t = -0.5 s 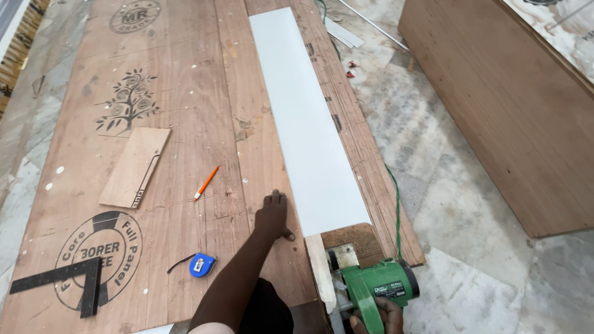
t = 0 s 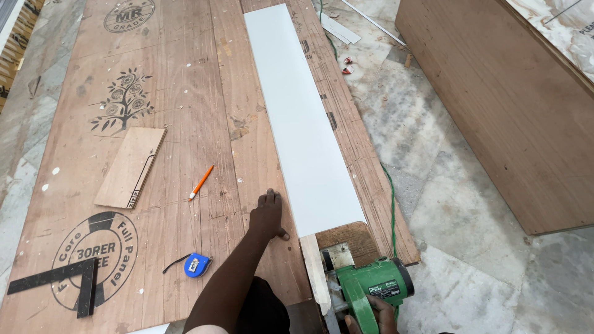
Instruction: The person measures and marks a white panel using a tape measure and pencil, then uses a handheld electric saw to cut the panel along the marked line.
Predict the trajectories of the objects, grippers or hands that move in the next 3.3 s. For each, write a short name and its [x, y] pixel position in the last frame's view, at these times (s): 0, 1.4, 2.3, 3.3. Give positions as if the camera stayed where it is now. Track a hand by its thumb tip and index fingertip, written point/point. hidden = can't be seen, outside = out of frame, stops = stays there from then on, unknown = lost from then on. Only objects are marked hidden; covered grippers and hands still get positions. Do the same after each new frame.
green handheld electric saw: [360, 281] [462, 220] [475, 284] hidden
left hand: [287, 241]/[275, 193] [276, 247]/[267, 200] [274, 258]/[261, 211] unknown
right hand: [351, 314]/[369, 297] [515, 248]/[508, 241] [470, 242]/[460, 235] [93, 49]/[126, 54]

